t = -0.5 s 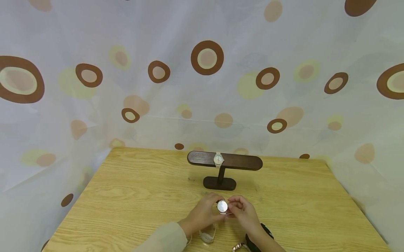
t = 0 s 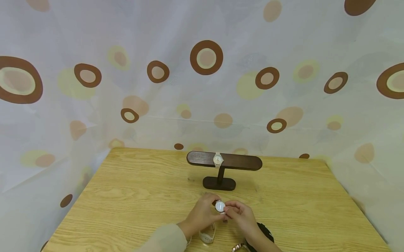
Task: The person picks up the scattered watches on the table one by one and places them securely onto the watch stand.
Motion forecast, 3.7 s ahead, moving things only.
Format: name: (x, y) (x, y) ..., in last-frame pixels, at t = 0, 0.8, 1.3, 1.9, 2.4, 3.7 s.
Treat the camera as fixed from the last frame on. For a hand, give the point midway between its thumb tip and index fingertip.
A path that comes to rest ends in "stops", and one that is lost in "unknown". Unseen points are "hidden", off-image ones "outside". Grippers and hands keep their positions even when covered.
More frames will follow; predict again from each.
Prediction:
white-dial watch with pale pinkish-white strap: (220, 206) (227, 213) (231, 211) (229, 202) (230, 202) (255, 193)
left hand: (229, 207) (227, 208) (230, 209) (230, 202) (230, 203) (194, 170)
right hand: (228, 202) (230, 201) (232, 194) (232, 199) (232, 198) (255, 190)

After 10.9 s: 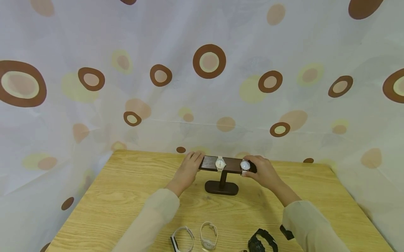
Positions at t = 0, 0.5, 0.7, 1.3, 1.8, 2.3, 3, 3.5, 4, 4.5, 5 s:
white-dial watch with pale pinkish-white strap: (245, 165) (242, 165) (241, 165) (237, 165) (235, 165) stops
right hand: (246, 165) (244, 165) (243, 164) (238, 164) (236, 164) (234, 164) (234, 164) (233, 165) (233, 164) (233, 165) (232, 174)

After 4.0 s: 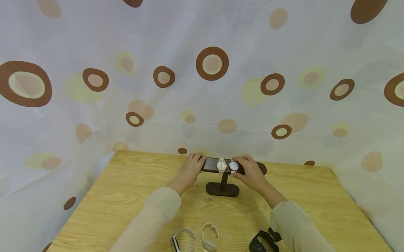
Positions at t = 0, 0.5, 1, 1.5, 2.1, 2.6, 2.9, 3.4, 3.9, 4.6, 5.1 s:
white-dial watch with cream strap: (210, 244) (210, 244) (210, 244) (210, 244) (208, 244) (209, 242) (210, 240) (212, 233) (215, 225) (216, 224) (217, 222)
left hand: (209, 163) (209, 163) (207, 163) (195, 169) (201, 198) (206, 209) (210, 211) (216, 210) (222, 219) (221, 220) (222, 217)
right hand: (235, 165) (235, 166) (234, 175) (217, 212) (208, 238) (208, 237) (211, 231) (216, 220) (219, 213) (221, 210) (222, 211)

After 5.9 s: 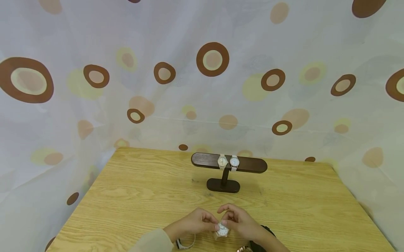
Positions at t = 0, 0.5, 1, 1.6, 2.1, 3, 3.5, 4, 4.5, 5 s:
white-dial watch with cream strap: (222, 230) (224, 222) (215, 207) (209, 199) (202, 190) (189, 171) (188, 162) (188, 155) (192, 154) (194, 157)
left hand: (224, 222) (225, 217) (217, 206) (211, 197) (204, 189) (191, 170) (191, 162) (191, 154) (195, 154) (197, 155)
right hand: (223, 212) (227, 202) (225, 203) (231, 206) (239, 195) (249, 166) (250, 164) stops

